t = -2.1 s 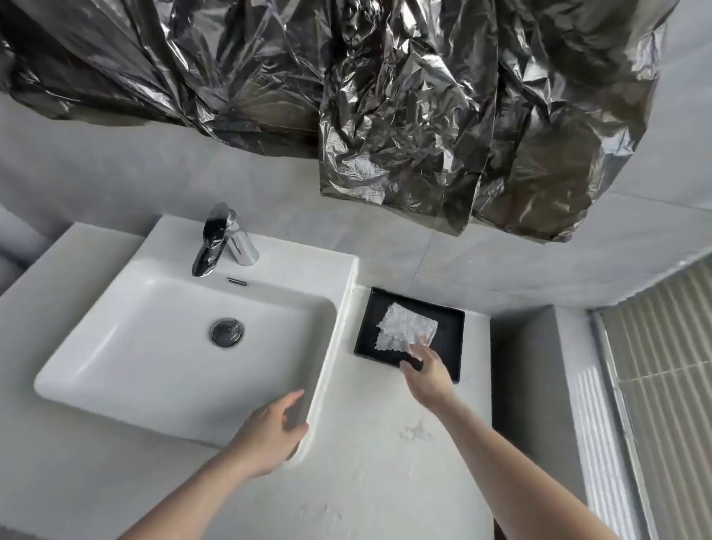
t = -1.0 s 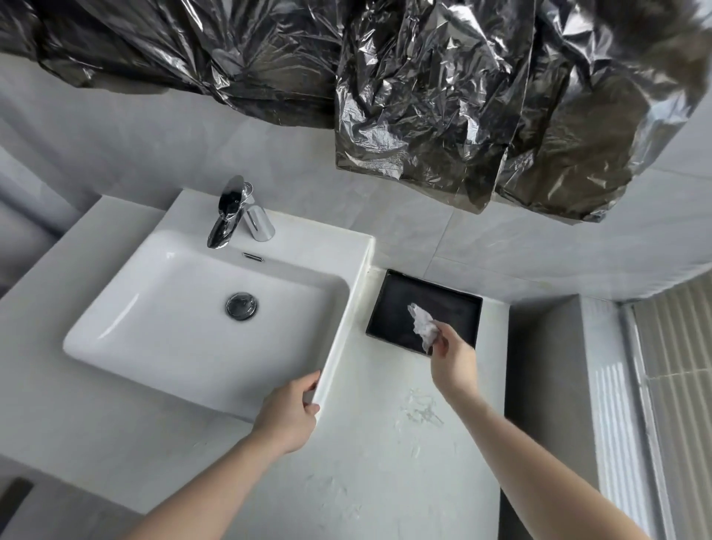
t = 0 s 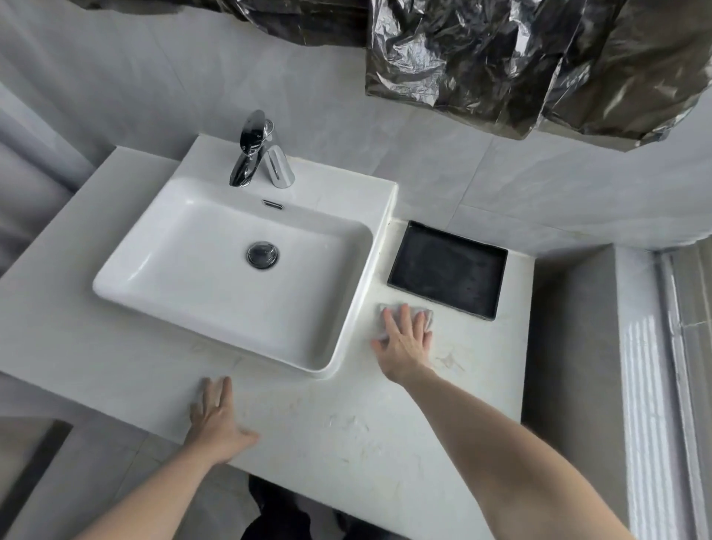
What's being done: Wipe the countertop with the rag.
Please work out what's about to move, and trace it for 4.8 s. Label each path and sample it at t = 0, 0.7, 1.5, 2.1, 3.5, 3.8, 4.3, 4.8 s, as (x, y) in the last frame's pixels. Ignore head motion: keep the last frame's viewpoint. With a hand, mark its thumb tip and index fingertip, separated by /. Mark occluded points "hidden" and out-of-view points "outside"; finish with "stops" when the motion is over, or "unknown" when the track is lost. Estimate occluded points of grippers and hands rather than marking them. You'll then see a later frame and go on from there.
small gray rag: (405, 321) (480, 341) (509, 372) (387, 353) (449, 390) (359, 385) (483, 435) (377, 402)
right hand: (379, 338)/(388, 310) (482, 353)/(476, 329) (504, 396)/(504, 362) (379, 374)/(381, 343) (446, 404)/(449, 377) (353, 404)/(356, 372) (478, 447)/(482, 418) (354, 413)/(378, 382)

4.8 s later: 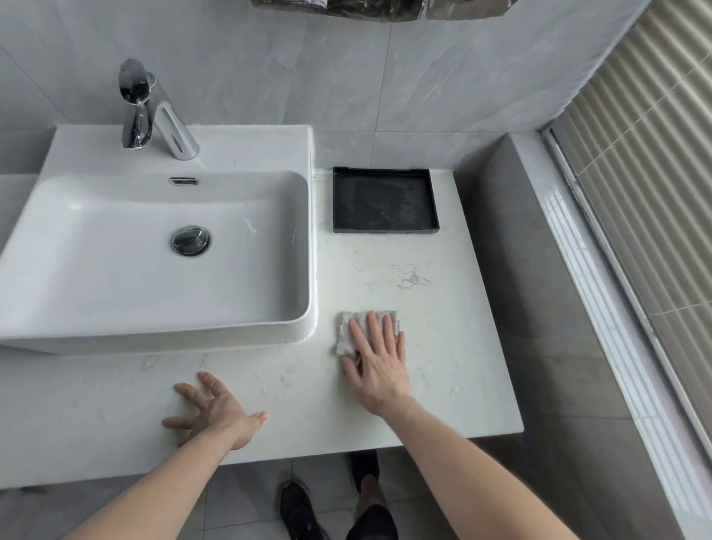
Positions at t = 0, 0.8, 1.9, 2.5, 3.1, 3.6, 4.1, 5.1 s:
small gray rag: (366, 332) (353, 339) (404, 363) (409, 368) (492, 367) (378, 399) (489, 382) (459, 343)
right hand: (347, 354)/(359, 318) (345, 358)/(342, 326) (394, 382)/(399, 348) (412, 389)/(406, 354) (496, 386)/(498, 355) (373, 431)/(373, 390) (463, 393)/(486, 369) (433, 357)/(454, 330)

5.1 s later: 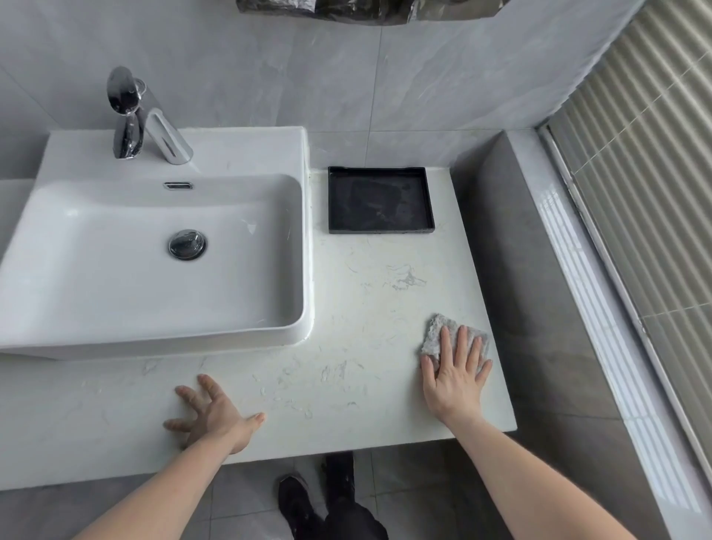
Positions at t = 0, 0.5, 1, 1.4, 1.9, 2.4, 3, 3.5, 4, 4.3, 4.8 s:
small gray rag: (454, 343) (363, 357) (293, 401) (371, 388) (218, 404) (332, 369) (109, 426) (238, 408) outside (50, 432) (124, 426)
left hand: (267, 411)/(203, 375) (263, 411)/(201, 373) (110, 466)/(111, 413) (66, 472)/(51, 414) (67, 471)/(50, 406) (63, 470)/(46, 406) outside/(13, 426) outside stops
right hand: (428, 357)/(449, 330) (342, 378)/(359, 344) (277, 425)/(294, 386) (336, 395)/(371, 374) (198, 438)/(212, 392) (297, 390)/(332, 357) (105, 469)/(101, 417) (229, 424)/(246, 397) outside (67, 470)/(51, 422) (102, 449)/(129, 413)

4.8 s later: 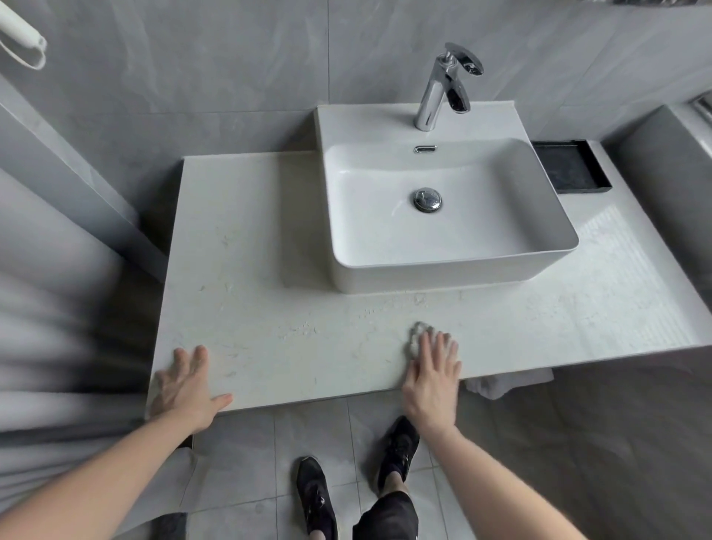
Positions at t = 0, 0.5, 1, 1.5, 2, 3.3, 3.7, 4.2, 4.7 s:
small gray rag: (428, 341) (351, 354) (509, 307) (360, 322) (546, 288) (440, 301) (314, 317) (431, 315) (289, 326)
left hand: (232, 392)/(201, 346) (232, 391)/(201, 346) (234, 388)/(199, 343) (232, 388)/(194, 344) (233, 390)/(195, 343) (229, 390)/(199, 342) (231, 390)/(199, 341) (209, 389)/(179, 347) (181, 409)/(155, 347)
right hand: (414, 360)/(428, 331) (381, 394)/(354, 345) (503, 328)/(508, 304) (389, 354)/(360, 312) (554, 307)/(550, 290) (423, 323)/(441, 298) (326, 360)/(311, 312) (422, 336)/(433, 307) (297, 360)/(290, 317)

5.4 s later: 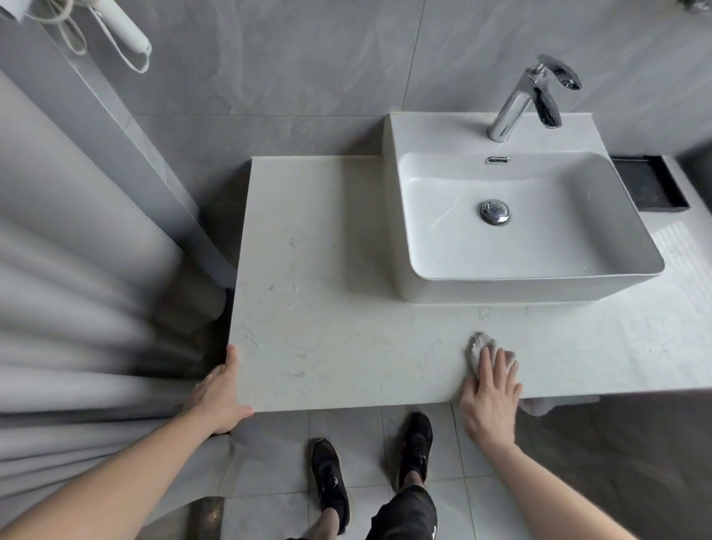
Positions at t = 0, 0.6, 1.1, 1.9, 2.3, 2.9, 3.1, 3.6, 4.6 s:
small gray rag: (489, 355) (359, 368) (466, 360) (421, 354) (365, 355) (347, 343) (370, 333) (264, 377) (241, 318)
left hand: (255, 402)/(228, 340) (255, 402)/(227, 340) (254, 402)/(228, 339) (255, 408)/(227, 341) (251, 406)/(227, 343) (240, 416)/(222, 377) (231, 416)/(221, 376) (258, 412)/(251, 375) (245, 347)/(250, 312)
right hand: (472, 379)/(488, 349) (386, 410)/(361, 358) (448, 383)/(466, 353) (413, 373)/(420, 342) (360, 384)/(369, 348) (356, 372)/(356, 335) (368, 365)/(378, 330) (285, 383)/(273, 348) (400, 272)/(393, 231)

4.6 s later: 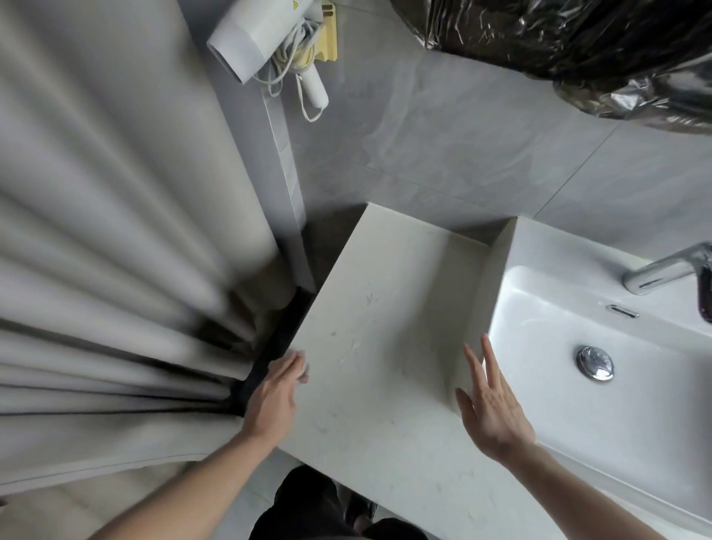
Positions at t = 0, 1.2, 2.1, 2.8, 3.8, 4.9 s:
small gray rag: (296, 366) (379, 356) (335, 333) (354, 324) (427, 357) (360, 301)
left hand: (289, 384)/(306, 354) (362, 372)/(387, 352) (323, 365)/(343, 335) (346, 358)/(356, 317) (352, 337)/(350, 307) (306, 336)/(295, 333)
right hand: (460, 390)/(470, 345) (464, 400)/(472, 346) (463, 400)/(471, 346) (466, 402)/(469, 348) (446, 391)/(451, 336) (346, 323)/(353, 292)

